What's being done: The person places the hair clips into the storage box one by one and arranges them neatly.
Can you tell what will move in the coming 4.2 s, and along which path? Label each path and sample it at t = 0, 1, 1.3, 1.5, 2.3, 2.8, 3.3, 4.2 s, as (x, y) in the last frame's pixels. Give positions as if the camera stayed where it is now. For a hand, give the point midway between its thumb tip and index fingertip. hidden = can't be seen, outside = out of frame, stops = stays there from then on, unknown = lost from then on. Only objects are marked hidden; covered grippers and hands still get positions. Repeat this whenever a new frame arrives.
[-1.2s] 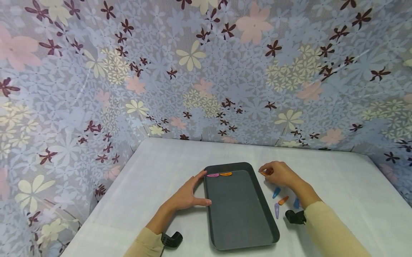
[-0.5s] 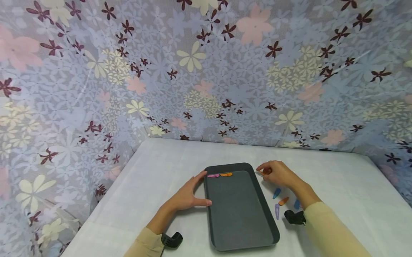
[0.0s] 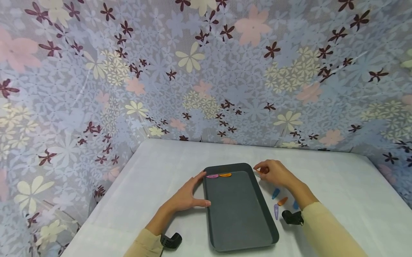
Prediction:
orange hair clip: (258, 171) (254, 169) (251, 168) (249, 167) (244, 168) (241, 169) (238, 169) (234, 172)
right hand: (260, 171) (257, 169) (255, 168) (254, 167) (248, 168) (246, 169) (244, 169) (241, 173)

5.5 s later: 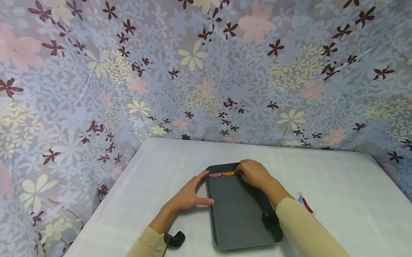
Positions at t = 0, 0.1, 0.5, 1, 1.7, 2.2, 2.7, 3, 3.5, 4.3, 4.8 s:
right hand: (243, 173) (243, 173) (244, 173) (243, 172) (244, 167) (246, 165) (253, 165) (257, 167) (262, 168) (268, 178) (272, 183)

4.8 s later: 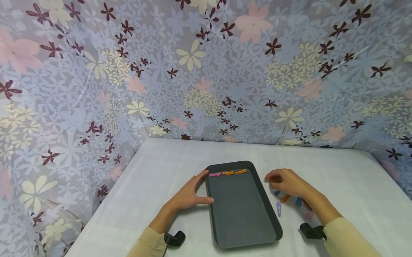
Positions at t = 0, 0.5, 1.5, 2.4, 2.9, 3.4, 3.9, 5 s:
blue hair clip: (277, 192) (275, 192) (277, 191) (277, 189) (277, 189) (272, 185) (270, 182) (266, 174)
right hand: (271, 181) (276, 186) (279, 190) (280, 190) (280, 189) (277, 184) (274, 182) (270, 174)

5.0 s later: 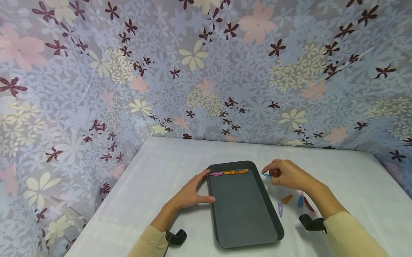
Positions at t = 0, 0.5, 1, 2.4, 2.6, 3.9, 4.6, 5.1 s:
blue hair clip: (267, 176) (263, 174) (259, 173) (247, 174) (247, 174) (244, 175) stops
right hand: (271, 176) (267, 174) (263, 173) (253, 173) (252, 174) (249, 174) stops

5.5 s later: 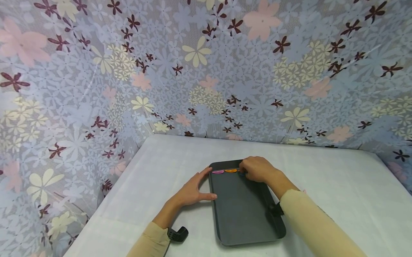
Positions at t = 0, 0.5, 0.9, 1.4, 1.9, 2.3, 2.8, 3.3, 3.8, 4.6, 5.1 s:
right hand: (249, 174) (249, 173) (250, 170) (257, 167) (264, 171) (268, 175) (274, 184) (278, 193) (280, 197) (283, 200) (284, 201)

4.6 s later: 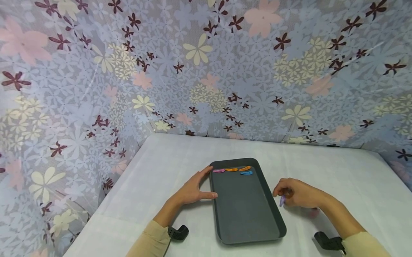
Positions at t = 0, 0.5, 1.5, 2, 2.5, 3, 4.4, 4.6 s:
lavender hair clip: (282, 201) (281, 201) (280, 201) (280, 201) (281, 199) (281, 197) (276, 183) (275, 183)
right hand: (284, 199) (285, 200) (284, 202) (285, 202) (285, 199) (285, 197) (281, 184) (280, 183)

